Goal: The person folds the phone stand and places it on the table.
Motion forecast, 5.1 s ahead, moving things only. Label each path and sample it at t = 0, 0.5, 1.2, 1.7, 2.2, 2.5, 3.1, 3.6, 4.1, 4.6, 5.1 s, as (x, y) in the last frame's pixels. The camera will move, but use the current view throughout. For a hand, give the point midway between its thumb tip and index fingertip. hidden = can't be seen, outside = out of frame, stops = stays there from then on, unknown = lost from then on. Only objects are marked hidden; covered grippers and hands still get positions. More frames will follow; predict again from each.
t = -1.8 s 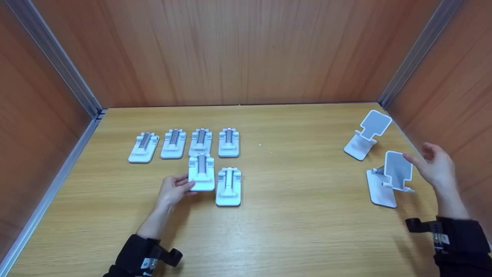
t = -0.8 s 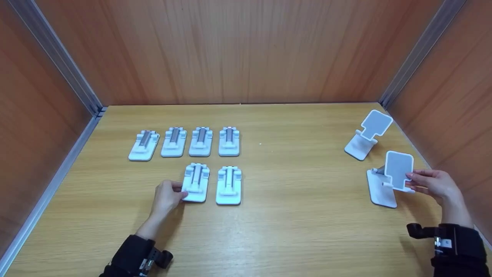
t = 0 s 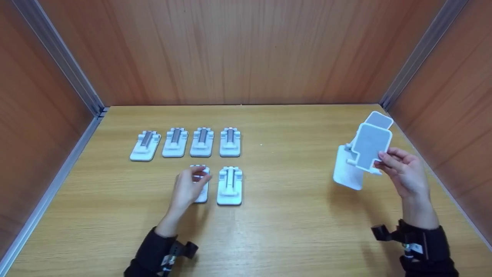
white folding phone stand: (361, 157) (316, 156) (289, 154) (289, 156) (287, 156) (287, 157) (287, 159) (287, 159) (285, 159) (285, 161) (279, 164)
left hand: (205, 172) (268, 172) (276, 170) unknown
right hand: (377, 152) (332, 150) (302, 147) (293, 154) (290, 154) (288, 150) (288, 144) (290, 142) (292, 134) (293, 140) (287, 155)

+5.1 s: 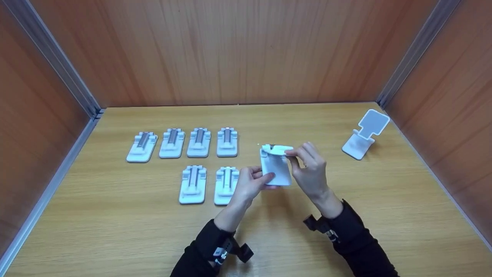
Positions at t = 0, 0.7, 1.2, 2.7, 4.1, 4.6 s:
white folding phone stand: (276, 163) (276, 163) (275, 160) (277, 158) (243, 156) (194, 161)
left hand: (269, 171) (269, 170) (267, 167) (264, 160) (229, 163) (178, 168)
right hand: (283, 154) (282, 168) (290, 153) (284, 159) (322, 136) (383, 119)

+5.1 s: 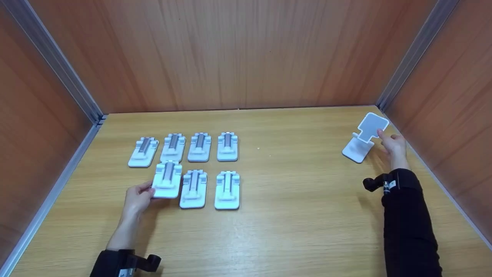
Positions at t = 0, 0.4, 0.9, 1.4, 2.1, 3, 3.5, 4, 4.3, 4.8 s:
white folding phone stand: (364, 138) (364, 138) (365, 139) (352, 127) (307, 141) (285, 156) (285, 159) (277, 161) (276, 164) (281, 165)
left hand: (149, 185) (144, 193) (144, 197) (147, 188) (239, 165) (272, 175) (272, 178) (266, 173) (267, 172) (272, 176)
right hand: (384, 132) (374, 130) (371, 133) (363, 120) (321, 132) (298, 146) (293, 154) (284, 159) (282, 157) (289, 154)

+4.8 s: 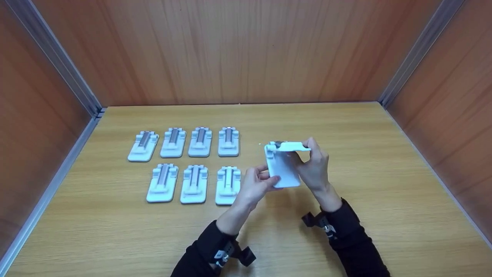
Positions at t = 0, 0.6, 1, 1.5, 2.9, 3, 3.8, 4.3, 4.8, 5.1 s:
white folding phone stand: (284, 161) (281, 160) (280, 161) (272, 157) (272, 153) (274, 152) (274, 151) (272, 152) (234, 157) (182, 161)
left hand: (274, 172) (271, 171) (270, 170) (264, 165) (259, 160) (258, 157) (259, 157) (257, 159) (217, 164) (166, 169)
right hand: (292, 150) (293, 146) (290, 151) (282, 160) (281, 153) (283, 151) (281, 154) (278, 156) (290, 162) (310, 158)

